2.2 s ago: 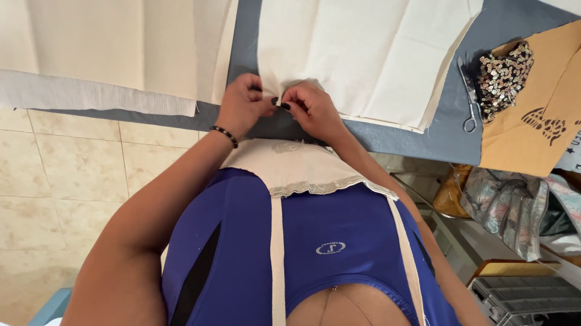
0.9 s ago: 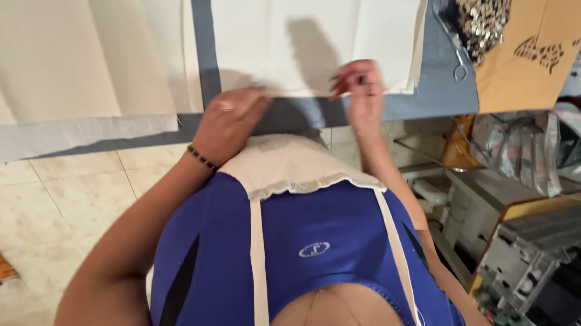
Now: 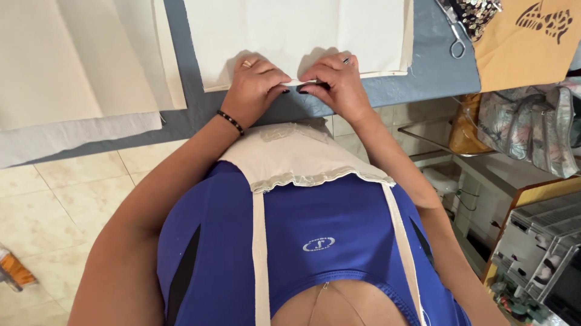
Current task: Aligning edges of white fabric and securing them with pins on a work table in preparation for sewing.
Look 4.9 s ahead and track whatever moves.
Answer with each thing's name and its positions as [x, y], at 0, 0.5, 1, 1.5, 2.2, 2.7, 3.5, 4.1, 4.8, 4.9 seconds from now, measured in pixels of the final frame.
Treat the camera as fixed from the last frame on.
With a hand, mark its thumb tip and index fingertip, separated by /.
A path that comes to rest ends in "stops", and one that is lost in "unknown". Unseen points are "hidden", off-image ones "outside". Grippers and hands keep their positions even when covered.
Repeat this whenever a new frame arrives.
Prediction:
white fabric panel: [298, 34] [298, 39] [298, 35] [299, 37] [299, 32] [300, 32] [296, 29] [298, 29] [298, 22] [299, 22]
left hand: [290, 85]/[289, 82] [282, 84]/[277, 87] [276, 78]/[265, 88] [269, 79]/[256, 88] [252, 78]/[242, 86] [236, 90]/[237, 90] [255, 84]/[254, 92] [250, 84]/[248, 92] [249, 83]/[240, 88] [246, 82]/[241, 89]
right hand: [299, 90]/[303, 81] [298, 91]/[300, 86] [300, 80]/[308, 80] [308, 79]/[294, 87] [314, 86]/[289, 85] [302, 87]/[277, 88] [292, 86]/[269, 87] [282, 87]/[287, 87] [289, 80]/[272, 88] [296, 78]/[268, 88]

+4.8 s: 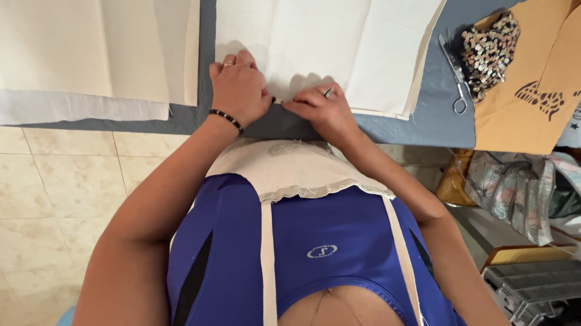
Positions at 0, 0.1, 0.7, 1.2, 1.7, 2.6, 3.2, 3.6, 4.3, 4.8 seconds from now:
left hand: [264, 95]/[255, 97] [261, 93]/[255, 99] [230, 87]/[228, 92] [227, 87]/[215, 90] [205, 80]/[209, 87] [289, 141]/[279, 103] [308, 137]/[295, 105] [321, 137]/[301, 103] [324, 148]/[308, 103] [323, 149]/[308, 102]
right hand: [303, 100]/[285, 104] [310, 100]/[282, 103] [305, 97]/[269, 99] [294, 99]/[258, 96] [296, 100]/[259, 96] [282, 95]/[254, 98] [309, 108]/[309, 108] [312, 104]/[319, 107] [323, 105]/[296, 107] [327, 102]/[296, 111]

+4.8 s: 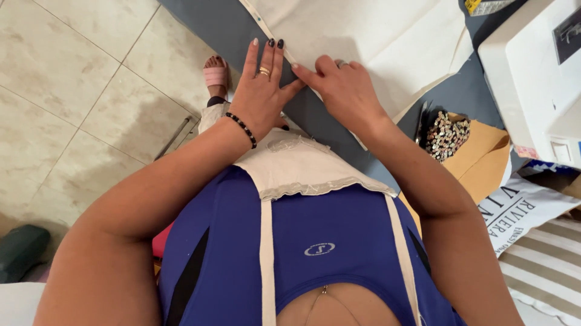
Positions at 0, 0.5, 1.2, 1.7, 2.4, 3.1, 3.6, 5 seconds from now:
white fabric panel: [363, 38] [365, 40] [364, 40] [366, 40] [371, 43] [371, 43] [374, 41] [363, 60]
left hand: [291, 125]/[309, 71] [288, 126]/[311, 71] [287, 126]/[308, 72] [282, 116]/[303, 72] [275, 102]/[279, 47] [279, 92]/[270, 25] [271, 84]/[269, 21] [299, 80]/[313, 74]
right hand: [327, 82]/[297, 66] [314, 72]/[291, 57] [314, 76]/[294, 64] [313, 74]/[291, 60] [318, 72]/[290, 60] [316, 72]/[290, 60] [302, 60]/[279, 48] [349, 98]/[338, 87]

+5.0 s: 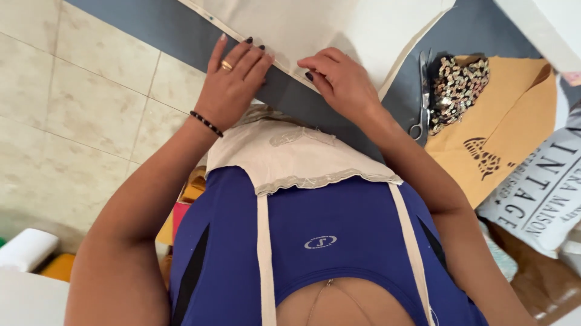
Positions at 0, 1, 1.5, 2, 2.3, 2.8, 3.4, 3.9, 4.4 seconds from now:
white fabric panel: [327, 27] [299, 25] [294, 26] [290, 25] [290, 26] outside stops
left hand: [258, 68]/[270, 58] [250, 34]/[239, 35] [253, 53]/[267, 53] [262, 80]/[279, 58] [263, 82]/[280, 60] [258, 77]/[274, 63] [259, 76]/[285, 72] [282, 86]/[300, 79] [274, 100]/[291, 86]
right hand: [314, 72]/[300, 63] [273, 57]/[279, 60] [277, 56]/[284, 50] [330, 105]/[326, 86] [298, 107]/[324, 86] [306, 118]/[339, 103] [359, 139]/[398, 137] [468, 124]/[490, 117] [470, 112]/[482, 105]

